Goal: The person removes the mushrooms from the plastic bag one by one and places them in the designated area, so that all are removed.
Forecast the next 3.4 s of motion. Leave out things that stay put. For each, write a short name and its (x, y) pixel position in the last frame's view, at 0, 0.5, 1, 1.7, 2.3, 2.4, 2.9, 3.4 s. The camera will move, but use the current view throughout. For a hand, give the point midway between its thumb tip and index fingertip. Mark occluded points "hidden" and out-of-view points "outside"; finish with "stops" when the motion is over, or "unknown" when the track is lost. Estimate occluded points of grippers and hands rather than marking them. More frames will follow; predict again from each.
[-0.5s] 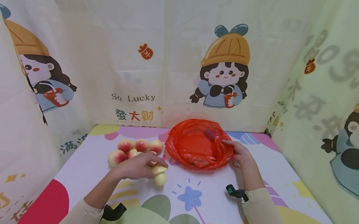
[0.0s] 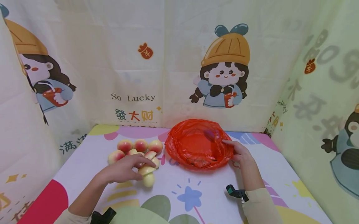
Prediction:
pale yellow toy mushroom: (148, 175) (137, 171) (133, 169) (130, 171) (127, 171) stops
left hand: (147, 174) (139, 169) (132, 169) (130, 171) (126, 171) stops

